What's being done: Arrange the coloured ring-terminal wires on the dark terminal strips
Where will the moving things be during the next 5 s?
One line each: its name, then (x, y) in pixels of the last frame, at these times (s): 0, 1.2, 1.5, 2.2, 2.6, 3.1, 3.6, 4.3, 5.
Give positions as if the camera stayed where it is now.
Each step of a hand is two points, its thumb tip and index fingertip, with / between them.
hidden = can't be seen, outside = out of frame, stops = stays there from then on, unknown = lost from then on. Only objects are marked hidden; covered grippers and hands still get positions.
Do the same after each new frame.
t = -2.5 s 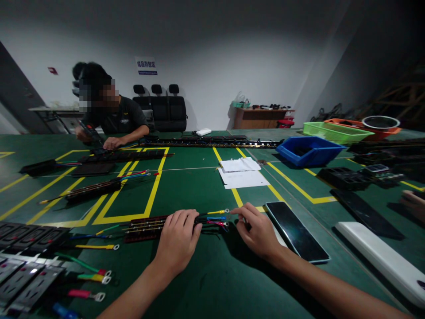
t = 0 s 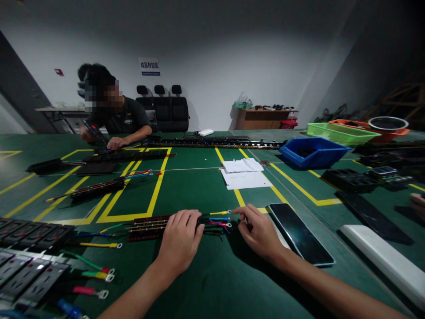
right hand: (242, 222)/(232, 215) (241, 222)/(231, 219) (242, 222)/(230, 213) (240, 224)/(229, 224) (239, 224)/(228, 215) (241, 223)/(229, 215) (239, 224)/(229, 225) (242, 222)/(231, 219) (241, 225)/(229, 220)

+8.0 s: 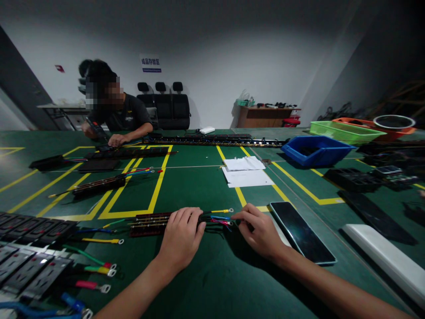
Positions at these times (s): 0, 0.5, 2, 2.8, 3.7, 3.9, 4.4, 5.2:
right hand: (241, 221)/(231, 219) (242, 223)/(230, 221) (242, 221)/(229, 212) (242, 222)/(230, 218) (240, 229)/(228, 229) (241, 221)/(232, 216) (236, 216)/(235, 222) (239, 211)/(236, 211)

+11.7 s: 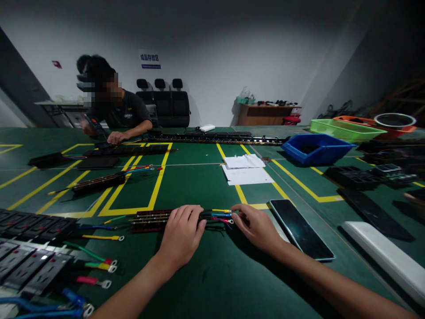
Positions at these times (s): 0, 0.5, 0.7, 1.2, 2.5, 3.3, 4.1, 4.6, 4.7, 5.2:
right hand: (233, 215)/(231, 213) (234, 215)/(231, 209) (235, 216)/(230, 210) (234, 212)/(232, 216) (237, 212)/(230, 207) (238, 218)/(228, 200) stops

